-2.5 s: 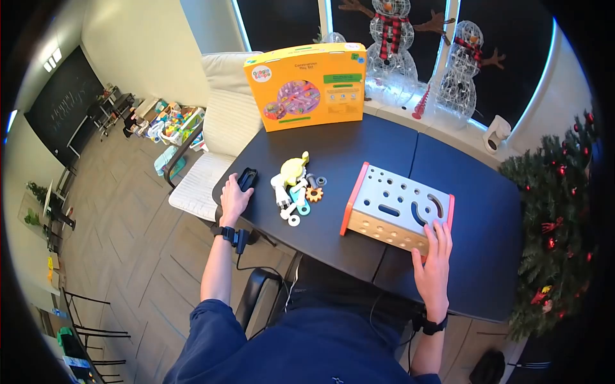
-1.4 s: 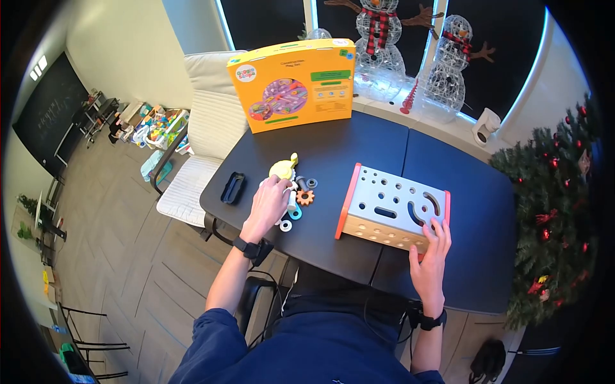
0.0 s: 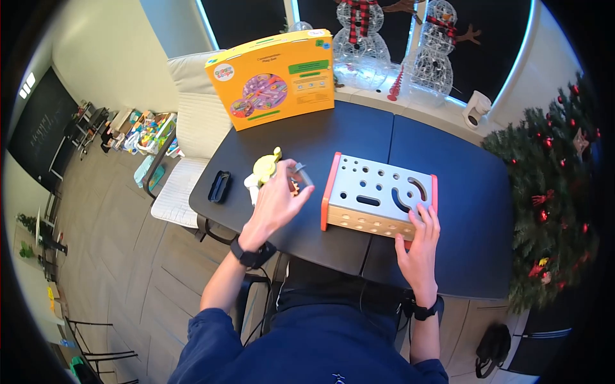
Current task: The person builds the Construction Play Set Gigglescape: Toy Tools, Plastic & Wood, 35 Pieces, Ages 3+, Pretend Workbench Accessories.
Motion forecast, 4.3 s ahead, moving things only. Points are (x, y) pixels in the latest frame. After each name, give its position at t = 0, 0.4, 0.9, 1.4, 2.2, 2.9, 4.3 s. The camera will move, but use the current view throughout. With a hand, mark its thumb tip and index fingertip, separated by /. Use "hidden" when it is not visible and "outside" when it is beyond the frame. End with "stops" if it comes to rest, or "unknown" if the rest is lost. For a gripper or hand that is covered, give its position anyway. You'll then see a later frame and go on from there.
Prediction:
wooden toy toolbox with red ends: (379, 199) (379, 199) (379, 199) (379, 199) (380, 196) (361, 226) (366, 232)
gray toy bolt: (304, 175) (376, 248) (392, 240) (392, 234) (392, 226) (389, 246) (382, 252)
left hand: (310, 189)/(294, 164) (363, 255)/(375, 248) (368, 262)/(379, 238) (367, 270)/(375, 242) (363, 265)/(367, 251) (340, 234)/(341, 208) (303, 181)/(301, 176)
right hand: (400, 236)/(412, 214) (385, 255)/(386, 239) (391, 252)/(397, 240) (398, 243)/(412, 214) (390, 232)/(409, 214) (402, 244)/(387, 245) (394, 254)/(391, 252)

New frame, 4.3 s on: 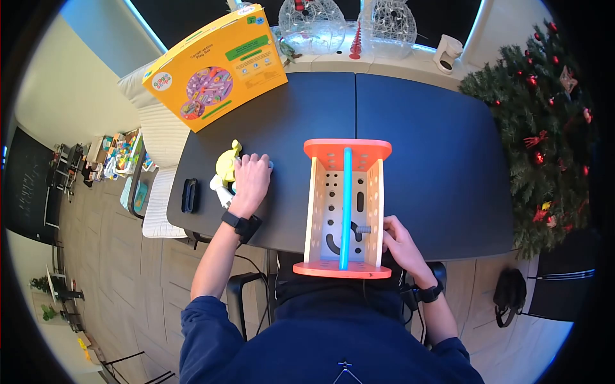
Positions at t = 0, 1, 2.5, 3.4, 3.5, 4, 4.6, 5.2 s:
gray toy bolt: (365, 229) (364, 229) (378, 230) stops
gray toy nut: (270, 165) (351, 213) (370, 227) hidden hidden hidden hidden hidden
left hand: (268, 169)/(264, 165) (342, 227)/(345, 220) (363, 238)/(360, 225) (365, 236)/(363, 222) (364, 237)/(363, 223) (364, 235)/(356, 224) (362, 235)/(359, 222) (362, 235)/(354, 224)

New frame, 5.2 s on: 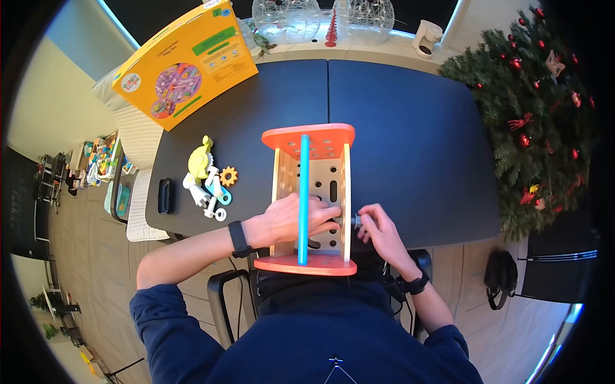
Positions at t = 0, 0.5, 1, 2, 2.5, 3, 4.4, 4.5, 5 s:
gray toy bolt: (356, 221) (356, 221) (355, 221) (354, 221) (354, 222) hidden hidden hidden (347, 211)
left hand: (336, 227)/(328, 215) (337, 227)/(330, 215) (338, 227)/(329, 216) (338, 227)/(328, 216) (337, 227)/(328, 217) (338, 227)/(328, 216) (336, 229)/(330, 216) (337, 229)/(329, 216) (335, 220)/(338, 202)
right hand: (361, 214)/(358, 219) (362, 215)/(358, 217) (364, 212)/(359, 213) (361, 213)/(356, 218) (355, 217)/(350, 218) (352, 224)/(349, 225) (353, 216)/(350, 228) (353, 216)/(350, 226) (334, 226)/(344, 204)

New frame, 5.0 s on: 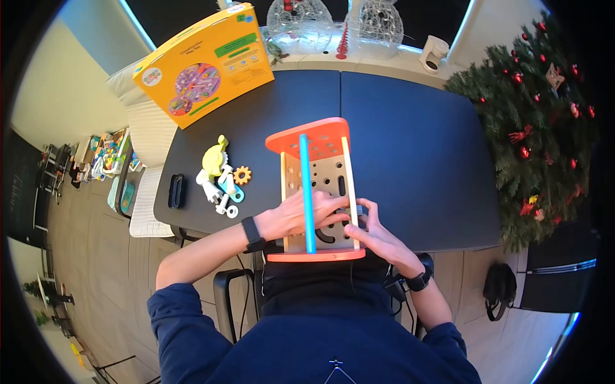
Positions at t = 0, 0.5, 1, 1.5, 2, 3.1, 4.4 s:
wooden toy toolbox with red ends: (315, 190) (341, 172) (338, 153) (339, 160) stops
gray toy bolt: (358, 210) (388, 173) hidden hidden hidden hidden (359, 189)
orange toy gear: (242, 175) (242, 175) (242, 175) (242, 175) (244, 175) hidden (277, 205)
white toy bolt: (226, 174) (226, 174) (226, 174) (226, 174) (237, 171) (255, 183) (276, 200)
left hand: (347, 218)/(350, 202) (290, 190)/(297, 175) (231, 190)/(231, 183) (237, 186)/(233, 179) (237, 167)/(239, 169) (253, 175)/(262, 180) (267, 200)/(267, 191)
right hand: (347, 222)/(355, 205) (367, 209)/(389, 159) (365, 187)/(349, 173) (371, 190)/(350, 183) (371, 194)/(348, 184) (362, 200)/(347, 182) (314, 242)/(312, 220)

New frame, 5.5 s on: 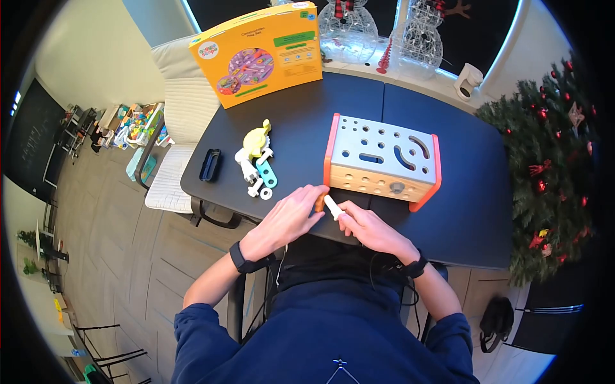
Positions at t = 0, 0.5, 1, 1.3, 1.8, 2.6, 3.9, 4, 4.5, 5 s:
orange toy gear: (320, 203) (359, 197) (368, 195) (365, 199) (362, 195) (366, 185) stops
white toy bolt: (333, 206) (354, 206) (365, 199) (366, 189) stops
left hand: (322, 214)/(326, 189) (341, 209)/(360, 192) (353, 205)/(367, 183) (356, 207)/(370, 165) (361, 201)/(362, 160) (363, 191)/(361, 163) (365, 191)/(361, 162) (366, 192)/(362, 163) (325, 148)/(327, 128) (256, 193)/(246, 182)
right hand: (339, 215)/(338, 217) (352, 216)/(364, 206) (361, 206)/(371, 192) (360, 205)/(370, 195) (364, 202)/(362, 188) (370, 190)/(367, 181) (372, 196)/(374, 180) (373, 197)/(376, 182) (362, 223)/(357, 217) (372, 227)/(367, 224)

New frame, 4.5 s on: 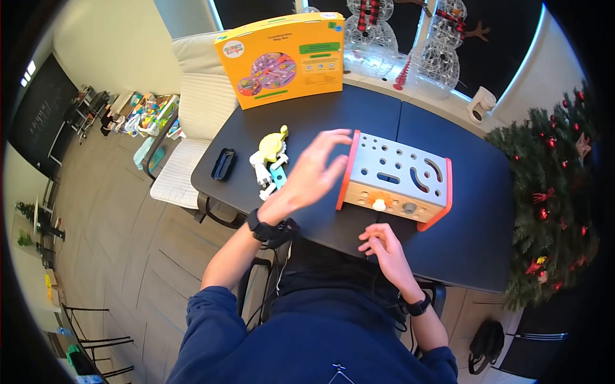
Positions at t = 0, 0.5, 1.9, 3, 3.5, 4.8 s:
white toy bolt: (267, 191) (269, 190) (341, 148) (353, 148) (336, 180) (338, 198)
white toy nut: (278, 198) (278, 198) (278, 198) (278, 198) (278, 198) (300, 202)
left hand: (345, 161)/(349, 142) (268, 197)/(259, 185) (335, 152)/(339, 137) (346, 136)/(359, 137) (327, 171)/(346, 195) (300, 206)/(294, 197)
right hand: (371, 237)/(367, 231) (381, 242)/(376, 239) (428, 216)/(434, 189) (428, 215)/(429, 213) (451, 190)/(457, 173) (448, 182)/(454, 161)

